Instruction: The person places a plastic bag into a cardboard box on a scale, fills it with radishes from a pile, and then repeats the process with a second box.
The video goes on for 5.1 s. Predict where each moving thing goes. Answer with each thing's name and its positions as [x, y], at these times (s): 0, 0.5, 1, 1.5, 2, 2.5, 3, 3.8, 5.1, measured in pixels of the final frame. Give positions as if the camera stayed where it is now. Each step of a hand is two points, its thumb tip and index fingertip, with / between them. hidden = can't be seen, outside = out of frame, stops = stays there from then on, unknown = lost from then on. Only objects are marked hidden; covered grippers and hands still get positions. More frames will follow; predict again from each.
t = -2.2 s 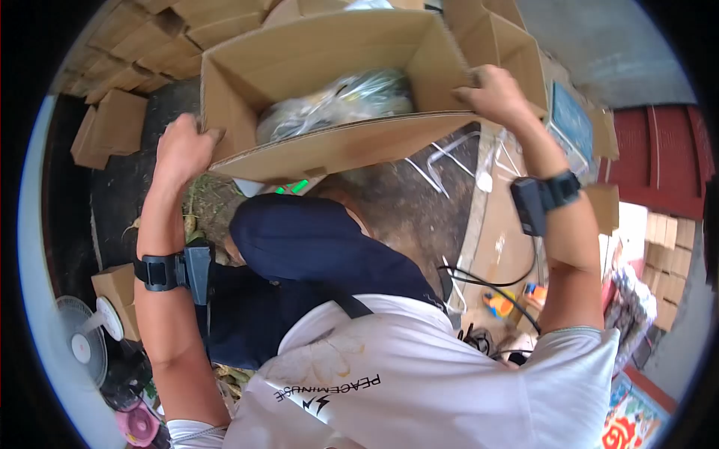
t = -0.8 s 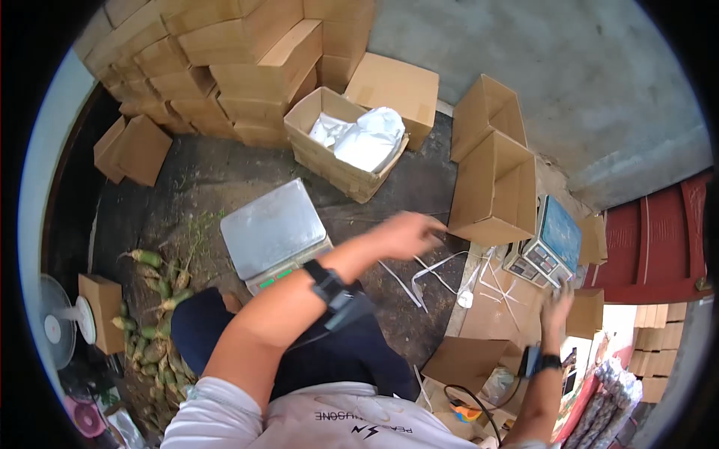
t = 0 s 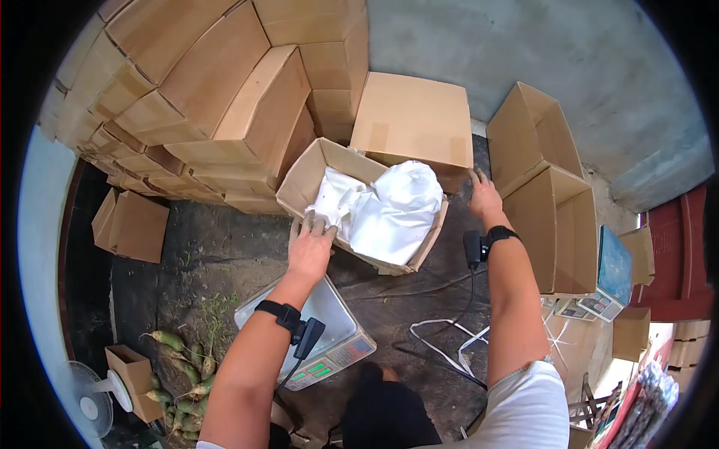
open brown cardboard box: [413, 126] [413, 129] [416, 141] [406, 136] [447, 131] [467, 246] [219, 350] [242, 334] [242, 334]
left hand: [327, 244]/[334, 229] [312, 258]/[318, 249] [309, 265]/[311, 254] [316, 264]/[317, 247] [237, 350]/[228, 312] [138, 427]/[120, 400] [127, 394]/[149, 378] [155, 374]/[146, 358] [134, 372]/[104, 360]
right hand: [474, 200]/[470, 168] [460, 209]/[464, 175] [443, 244]/[441, 223] [436, 188]/[440, 153] [497, 176]/[501, 163] unknown

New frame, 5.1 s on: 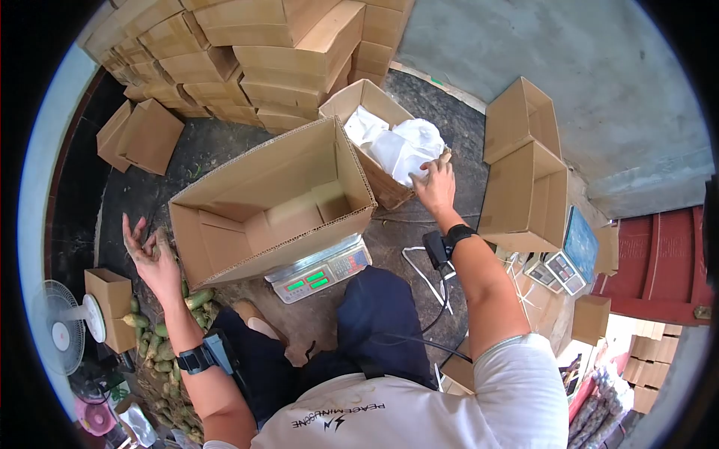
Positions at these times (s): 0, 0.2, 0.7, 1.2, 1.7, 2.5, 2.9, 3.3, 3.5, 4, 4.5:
translucent plastic bag: [409, 148] [407, 149] [404, 151] [403, 149] [410, 136] [428, 77] [363, 80] [264, 149] [232, 176] [168, 195] [190, 221]
left hand: [158, 231]/[126, 215] [158, 231]/[126, 214] [158, 231]/[126, 216] [171, 227]/[134, 207] [193, 220]/[154, 191] [276, 188]/[264, 137] [337, 145]/[279, 94] [128, 207]/[130, 189] [162, 275]/[164, 238] [135, 255]/[144, 248] [142, 255]/[147, 240]
right hand: [414, 179]/[425, 163] [410, 176]/[422, 151] [416, 168]/[423, 154] [423, 141]/[421, 137] [439, 96]/[440, 94] [448, 20]/[444, 22] outside [167, 79]/[186, 70] [122, 178]/[136, 158] [195, 267]/[158, 255] [183, 240]/[158, 224]

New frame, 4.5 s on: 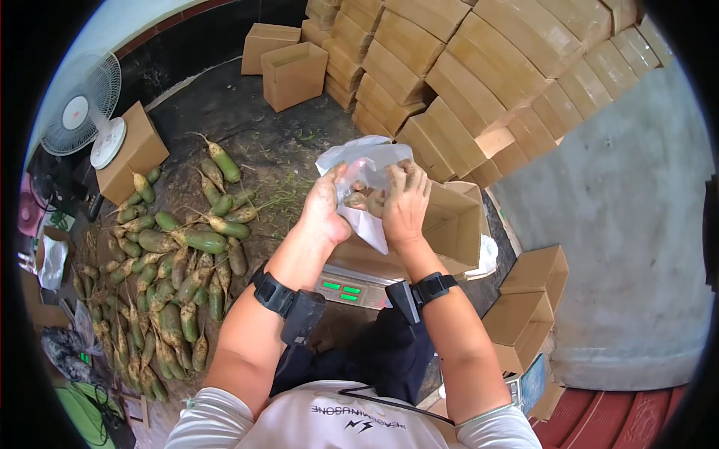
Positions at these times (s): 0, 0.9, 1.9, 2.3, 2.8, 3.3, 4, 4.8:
translucent plastic bag: [366, 180] [346, 180] [292, 157] [284, 184] [319, 153] [327, 140] [317, 177] [438, 209]
left hand: [342, 165]/[360, 162] [322, 158]/[334, 158] [338, 147]/[342, 145] [334, 148]/[333, 148] [303, 142]/[306, 135] [219, 124]/[218, 118] [272, 130]/[270, 107] [365, 191]/[387, 159]
right hand: [375, 190]/[390, 166] [400, 168]/[394, 159] [349, 141]/[353, 133] [340, 148]/[346, 140] [392, 130]/[391, 133] [441, 137]/[439, 141] [353, 152]/[357, 128] [519, 214]/[517, 194]

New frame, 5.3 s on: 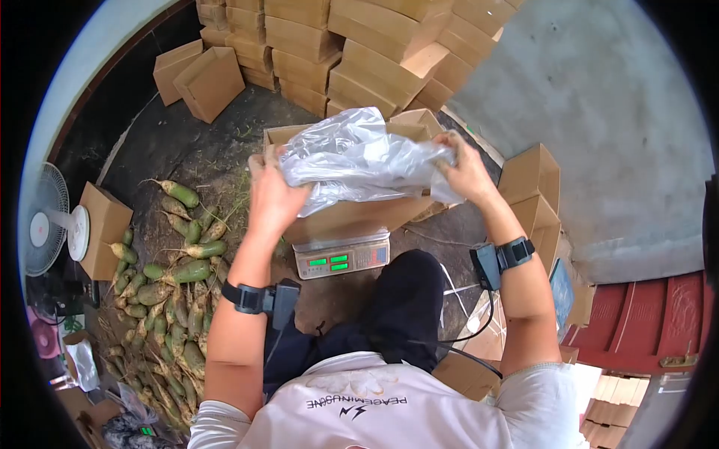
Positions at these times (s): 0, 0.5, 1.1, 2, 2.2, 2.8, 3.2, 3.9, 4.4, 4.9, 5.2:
translucent plastic bag: [362, 163] [386, 174] [379, 178] [362, 174] [386, 168] [404, 167] [405, 166] [365, 181] [363, 184] [336, 171] [319, 164]
left hand: [305, 182]/[286, 154] [294, 173]/[309, 149] [276, 163]/[284, 140] [332, 175]/[359, 122] [407, 144]/[405, 123] [423, 136]/[419, 132] [412, 137]/[411, 142] [332, 172]/[344, 155] [320, 193]/[328, 185] [280, 178]/[282, 175] [273, 187]/[269, 187]
right hand: [439, 163]/[439, 139] [489, 168]/[480, 150] [480, 202]/[474, 173] [400, 145]/[393, 133] [414, 144]/[410, 133] [434, 130]/[433, 124] [428, 127]/[426, 123] [395, 163]/[387, 151] [416, 182]/[408, 182] [397, 177]/[383, 175] [331, 188]/[322, 191]

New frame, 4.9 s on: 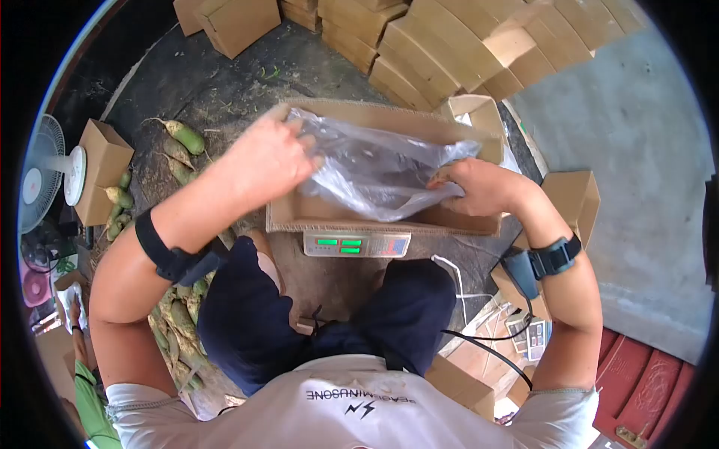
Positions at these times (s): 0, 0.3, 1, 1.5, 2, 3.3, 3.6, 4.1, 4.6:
translucent plastic bag: [376, 166] [361, 150] [411, 168] [375, 144] [367, 146] [377, 134] [387, 148] stops
large green radish with long root: hidden [191, 223] [191, 223] [191, 223] [191, 223] [180, 228] [179, 235] [169, 207] [174, 187]
left hand: [297, 169]/[301, 163] [285, 181]/[280, 178] [285, 184]/[283, 174] [255, 198]/[263, 152] [206, 290]/[202, 282] [187, 217]/[187, 238] [167, 247]/[173, 236] [149, 225]/[158, 198] [167, 194]/[162, 182]
right hand: [454, 197]/[436, 186] [364, 180]/[350, 178] [373, 180]/[363, 179] [285, 212]/[290, 171] [267, 206]/[275, 161] [273, 185]/[284, 145] [279, 184]/[290, 140] [181, 235]/[168, 202] [193, 205]/[194, 201]

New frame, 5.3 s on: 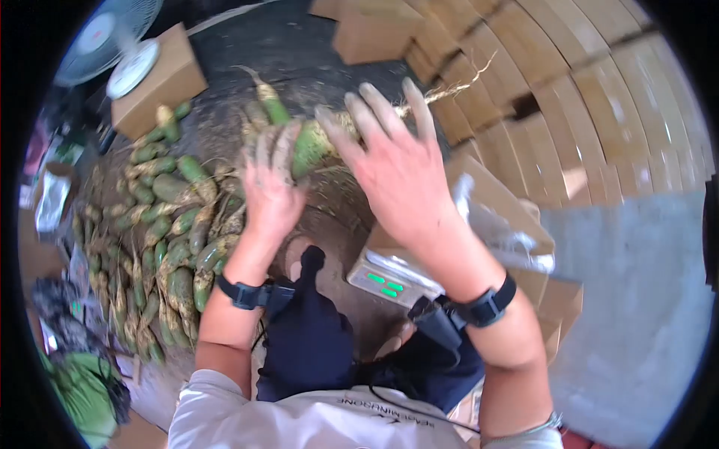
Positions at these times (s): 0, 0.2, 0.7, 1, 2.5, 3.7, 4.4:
translucent plastic bag: [500, 230] [500, 230] [466, 235] [456, 245] [453, 237] [438, 257] [459, 239]
large green radish with long root: [335, 135] [504, 191] [567, 258] [512, 223] [489, 210] hidden [514, 210]
left hand: [303, 176]/[298, 121] [402, 174]/[463, 135] [468, 238]/[495, 229] [455, 227]/[452, 220] [444, 237]/[444, 224] [450, 242]/[445, 227] [485, 191]/[492, 172]
right hand: [366, 157]/[330, 107] [500, 195]/[501, 143] [575, 284]/[581, 246] [508, 239]/[497, 213] [486, 241]/[466, 235] [488, 248]/[481, 237] [526, 270]/[520, 258]

